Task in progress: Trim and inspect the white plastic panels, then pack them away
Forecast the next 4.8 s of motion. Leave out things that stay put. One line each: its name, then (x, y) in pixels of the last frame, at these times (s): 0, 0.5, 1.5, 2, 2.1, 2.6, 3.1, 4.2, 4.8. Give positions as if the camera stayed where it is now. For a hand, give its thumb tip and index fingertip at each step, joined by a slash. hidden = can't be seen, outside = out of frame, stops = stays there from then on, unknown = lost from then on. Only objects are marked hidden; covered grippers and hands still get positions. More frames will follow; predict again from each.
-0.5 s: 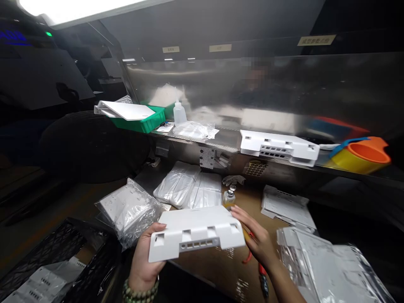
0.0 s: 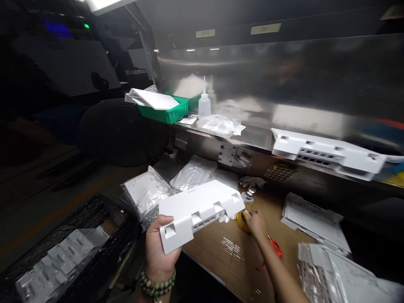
white plastic panel: (199, 210) (201, 209) (216, 214) (221, 223) (222, 222) (227, 227) (235, 234) (236, 228) (230, 219)
small white wipe: (246, 215) (216, 224) (283, 229) (285, 229) (286, 230) (289, 231) (309, 243) (297, 247) (274, 220)
left hand: (174, 217)/(175, 198) (189, 221)/(184, 208) (142, 218)/(186, 209) unknown
right hand: (246, 208)/(246, 208) (220, 235)/(217, 226) (290, 218)/(274, 215) (272, 232)/(271, 217) (273, 233)/(272, 217) (285, 233)/(276, 225) (320, 242)/(307, 234) (305, 237)/(291, 232) (271, 228)/(274, 216)

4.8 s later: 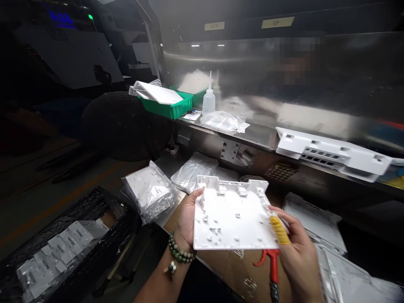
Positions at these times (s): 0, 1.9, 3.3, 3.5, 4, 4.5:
white plastic panel: (232, 215) hidden hidden (217, 227) (223, 234) (221, 237)
small white wipe: (275, 217) (266, 228) (262, 199) (264, 202) (235, 211) (237, 212)
right hand: (273, 224)/(275, 213) (281, 240)/(273, 231) (280, 207)/(272, 202) (273, 209)/(267, 202) (247, 215)/(243, 209) (247, 220)/(244, 213)

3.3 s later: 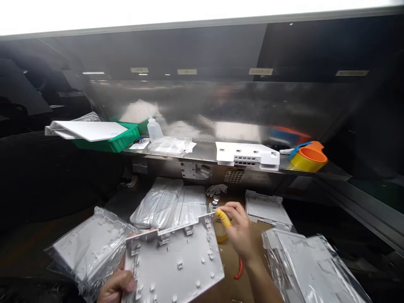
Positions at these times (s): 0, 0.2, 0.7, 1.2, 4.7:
white plastic panel: hidden (175, 264) (181, 270) (181, 275) outside
small white wipe: (218, 211) (221, 213) (195, 235) (198, 235) (217, 229)
red air blow gun: (240, 268) (240, 268) (240, 268) (240, 268) (244, 258)
right hand: (227, 216)/(221, 213) (225, 219)/(219, 214) (201, 237)/(194, 234) (203, 241)/(197, 236) (243, 255)/(244, 250)

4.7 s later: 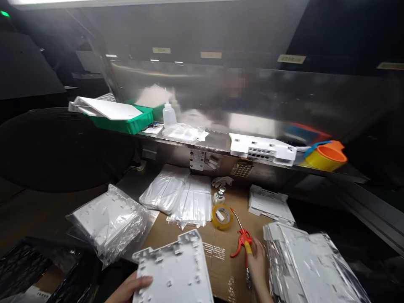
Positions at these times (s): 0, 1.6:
left hand: (158, 273)/(167, 263) (196, 211)/(195, 209)

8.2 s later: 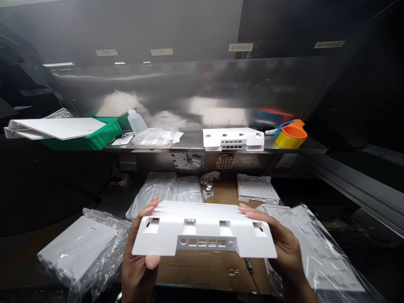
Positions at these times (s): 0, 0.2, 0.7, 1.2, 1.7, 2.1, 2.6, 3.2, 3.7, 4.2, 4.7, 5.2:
white plastic panel: (205, 229) (210, 225) (213, 216) (214, 214) (212, 219) (208, 220) (205, 223) (206, 226) (182, 246) (129, 260) (138, 247) (139, 233)
small white wipe: hidden hidden hidden hidden hidden hidden hidden (212, 210) (212, 210) (210, 211) (209, 191) (207, 192)
left hand: (154, 255)/(153, 208) (161, 259)/(157, 208) (153, 228)/(155, 222) (151, 240)/(163, 210) (151, 235)/(148, 244) (148, 230)/(159, 222) (158, 208)/(162, 199) (162, 227)/(166, 229) (166, 261)/(169, 250) (123, 275)/(124, 264) (133, 263)/(134, 253) (136, 256)/(135, 242)
right hand: (253, 230)/(248, 216) (257, 230)/(252, 214) (268, 247)/(258, 234) (270, 234)/(260, 225) (273, 247)/(264, 229) (273, 244)/(260, 225) (258, 249)/(250, 226) (252, 236)/(246, 224) (223, 228)/(219, 222) (206, 208)/(208, 206) (208, 192)/(209, 189) (204, 192)/(206, 189)

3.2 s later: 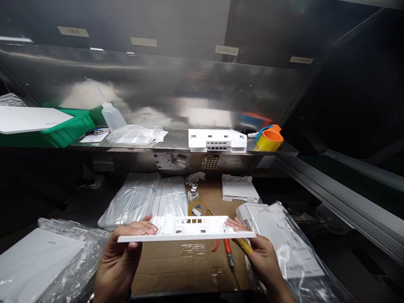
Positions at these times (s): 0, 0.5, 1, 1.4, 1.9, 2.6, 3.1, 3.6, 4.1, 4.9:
white plastic panel: (188, 231) (162, 254) (96, 278) (108, 261) (110, 246) (128, 241) (133, 240) (140, 245) (140, 239) (138, 254)
small white wipe: (197, 211) (197, 211) (194, 212) (194, 192) (191, 193) (143, 224) (164, 202) (179, 185) (182, 193) (188, 207)
left hand: (137, 238)/(142, 239) (142, 274)/(146, 261) (86, 299)/(89, 285) (101, 282)/(103, 269) (105, 272)/(104, 257) (124, 269)/(133, 248) (128, 270)/(137, 248) (128, 276)/(133, 261) (133, 265)/(137, 249) (124, 286)/(129, 274)
right hand: (234, 237)/(228, 225) (206, 230)/(202, 224) (191, 210)/(192, 207) (193, 194)/(194, 190) (189, 193)/(191, 190) (148, 230)/(141, 231) (147, 237)/(141, 240) (185, 185)/(183, 186) (152, 232)/(147, 235) (190, 197)/(184, 204)

